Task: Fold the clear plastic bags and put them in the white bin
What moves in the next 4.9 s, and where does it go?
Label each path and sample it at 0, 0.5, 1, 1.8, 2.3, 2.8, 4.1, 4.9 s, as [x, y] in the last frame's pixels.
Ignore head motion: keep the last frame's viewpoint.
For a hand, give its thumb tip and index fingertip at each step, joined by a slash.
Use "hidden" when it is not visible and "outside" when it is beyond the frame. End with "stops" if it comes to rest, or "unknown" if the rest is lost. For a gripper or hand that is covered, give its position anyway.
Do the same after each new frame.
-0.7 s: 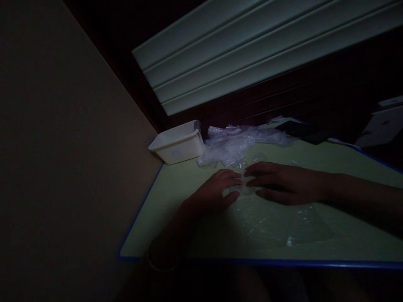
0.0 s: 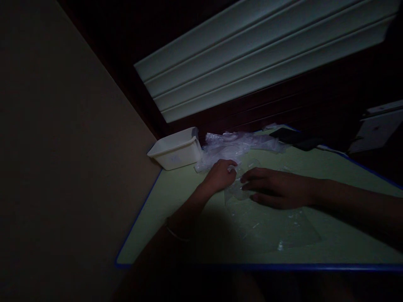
left hand: [234, 170]/[238, 166] [235, 167]/[239, 162] [236, 172]/[243, 167] [235, 184]/[248, 180] [245, 187]/[249, 183] [246, 193]/[248, 182] stops
right hand: [257, 199]/[243, 192] [257, 199]/[242, 192] [257, 185]/[254, 188] [257, 184]/[247, 182] [258, 189]/[249, 189] [260, 190]/[247, 188] [255, 163]/[256, 165] [254, 172]/[248, 159]

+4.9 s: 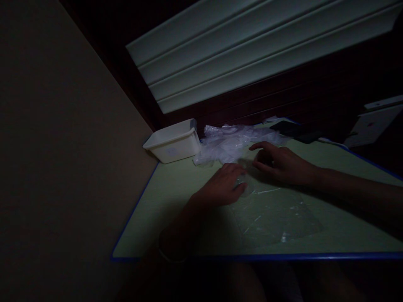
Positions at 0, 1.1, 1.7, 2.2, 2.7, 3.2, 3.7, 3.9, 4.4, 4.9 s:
clear plastic bag: [271, 206] [270, 206] [267, 207] [270, 208] [265, 206] [261, 206] [262, 207] stops
left hand: [246, 186]/[249, 174] [239, 181]/[247, 179] [243, 184]/[247, 188] [254, 192]/[247, 187] [254, 192]/[247, 188] [255, 192]/[248, 187] [255, 192]/[249, 187] [252, 189]/[249, 188] [245, 185]/[249, 172] [251, 180]/[253, 170]
right hand: [254, 164]/[249, 152] [257, 176]/[243, 161] [268, 158]/[270, 160] [280, 170]/[286, 168] [277, 166]/[281, 164] [274, 178]/[260, 162] [261, 171]/[253, 158] [259, 161]/[253, 158] [258, 166]/[254, 166] [259, 166]/[254, 167]

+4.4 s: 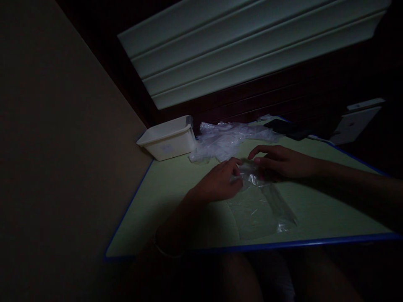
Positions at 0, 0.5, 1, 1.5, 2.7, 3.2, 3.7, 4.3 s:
left hand: [241, 180]/[244, 167] [246, 176]/[248, 165] [237, 173]/[246, 160] [242, 172]/[246, 162] [238, 169]/[238, 154] [236, 172]/[242, 163] [239, 169]/[246, 166] [242, 178]/[251, 180]
right hand: [253, 161]/[249, 162] [254, 161]/[249, 162] [255, 161]/[252, 164] [255, 164]/[251, 166] [254, 168]/[250, 167] [256, 163]/[253, 162] [260, 175]/[259, 170] [259, 173]/[261, 173]

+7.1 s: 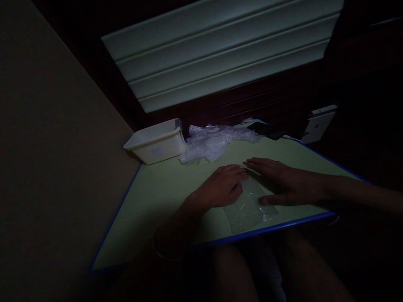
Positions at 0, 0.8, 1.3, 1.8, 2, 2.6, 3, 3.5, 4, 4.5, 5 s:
left hand: [241, 185]/[253, 178] [232, 177]/[236, 176] [231, 177]/[236, 175] [232, 177]/[237, 176] [232, 176]/[236, 176] [230, 175]/[233, 178] [221, 170]/[228, 166] [224, 168]/[223, 166] [227, 168]/[225, 165] [225, 168]/[226, 169] [225, 167]/[226, 169]
right hand: [266, 202]/[246, 165] [238, 161]/[246, 164] [241, 163]/[245, 164] [245, 163]/[243, 162] [244, 163]/[243, 163] [245, 163]/[244, 163] [244, 163]/[244, 163] [243, 164]/[244, 163] [241, 163]/[244, 164] [236, 165]/[243, 162] [235, 160]/[242, 162]

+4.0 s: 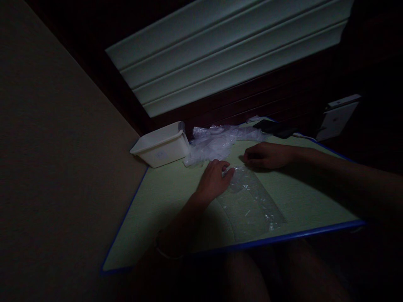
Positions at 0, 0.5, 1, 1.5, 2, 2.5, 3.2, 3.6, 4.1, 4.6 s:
clear plastic bag: [249, 203] [250, 204] [250, 204] [250, 204] [251, 204] [252, 204] [255, 202] [256, 201] [257, 201] [260, 202]
left hand: [233, 170]/[231, 167] [231, 170]/[231, 171] [230, 169]/[232, 172] [226, 175]/[227, 171] [227, 178]/[229, 169] [237, 188]/[240, 175] [233, 181]/[239, 181] [233, 184]/[238, 185] [233, 186]/[238, 188] [233, 189]/[238, 190]
right hand: [247, 165]/[251, 166] [242, 167]/[250, 164] [241, 162]/[249, 164] [240, 170]/[236, 167] [235, 169]/[232, 170] [243, 161]/[245, 162] [251, 153]/[251, 151] stops

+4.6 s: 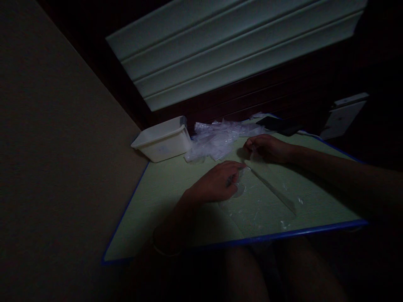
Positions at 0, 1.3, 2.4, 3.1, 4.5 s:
right hand: [251, 149]/[251, 150] [250, 174]/[239, 156] [251, 172]/[241, 160] [245, 167]/[241, 159] [245, 169]/[240, 159]

